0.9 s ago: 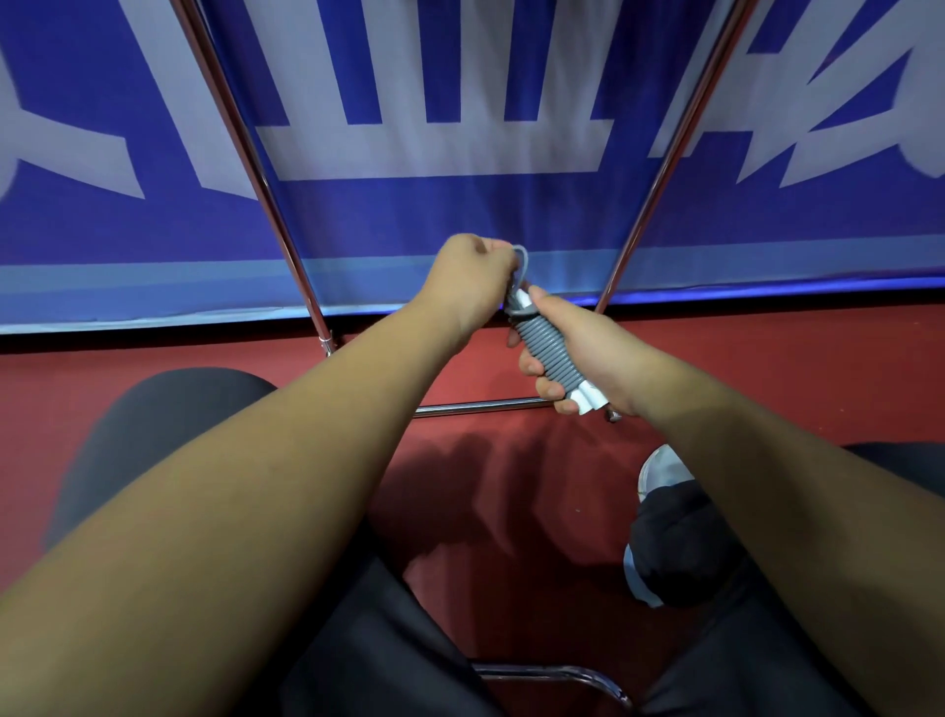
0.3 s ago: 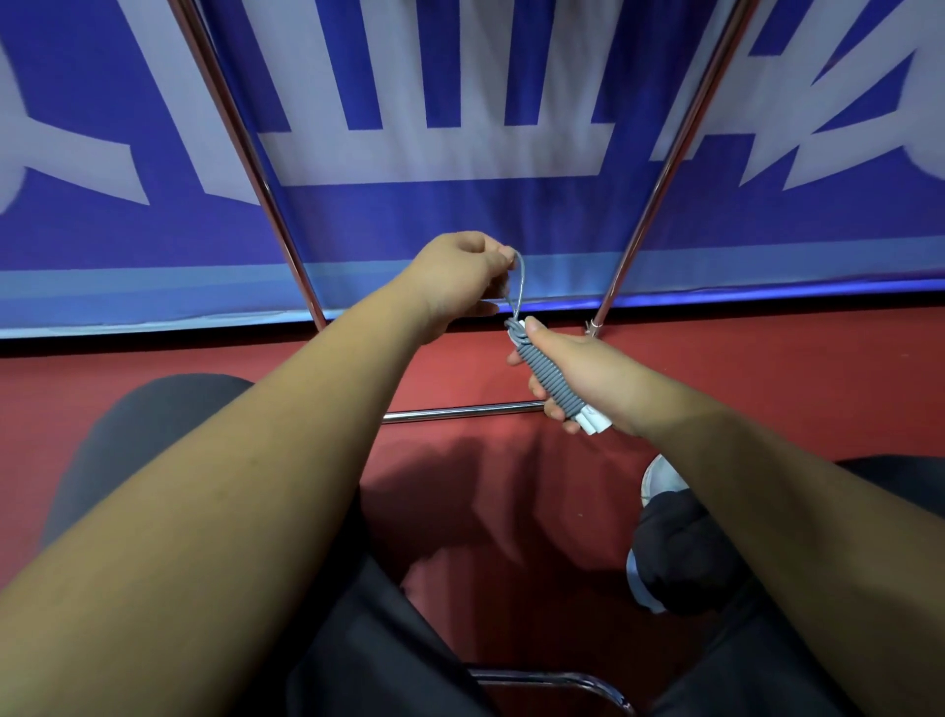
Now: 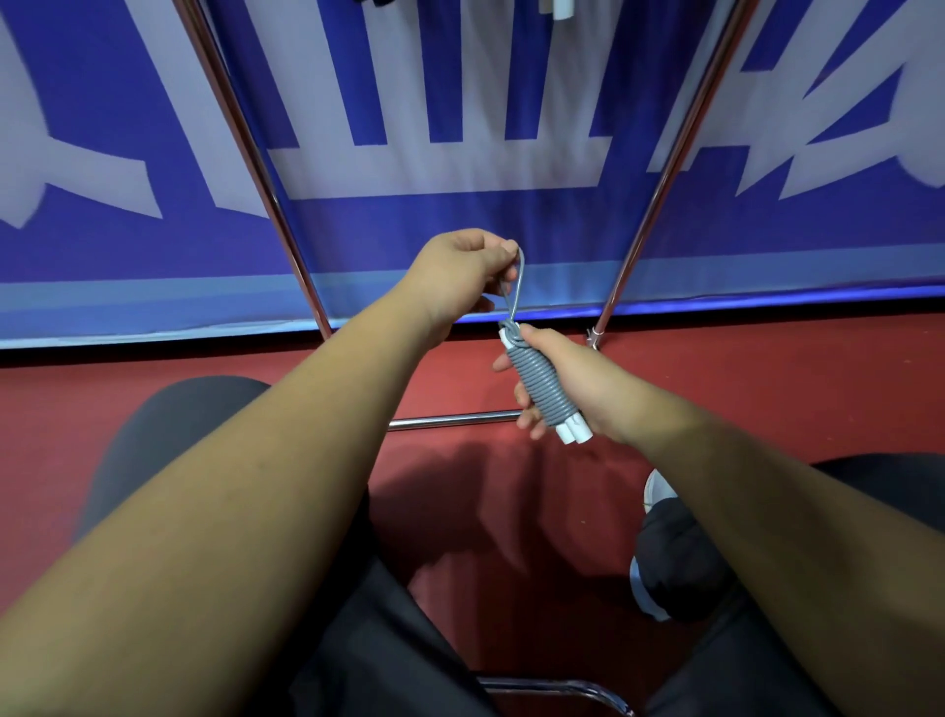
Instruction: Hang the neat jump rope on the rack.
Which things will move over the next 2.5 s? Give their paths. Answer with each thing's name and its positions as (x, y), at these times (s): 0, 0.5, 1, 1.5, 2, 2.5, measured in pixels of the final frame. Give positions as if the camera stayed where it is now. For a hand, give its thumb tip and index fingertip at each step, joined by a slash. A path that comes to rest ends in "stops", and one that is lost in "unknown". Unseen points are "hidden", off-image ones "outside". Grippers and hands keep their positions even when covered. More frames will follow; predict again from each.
coiled gray jump rope with white handles: (543, 384) (510, 346) (481, 208) outside outside outside
left hand: (510, 249)/(511, 265) (511, 239)/(515, 252) (416, 6)/(425, 39) outside outside outside
right hand: (518, 328)/(497, 372) (526, 271)/(520, 277) outside/(458, 24) outside outside outside

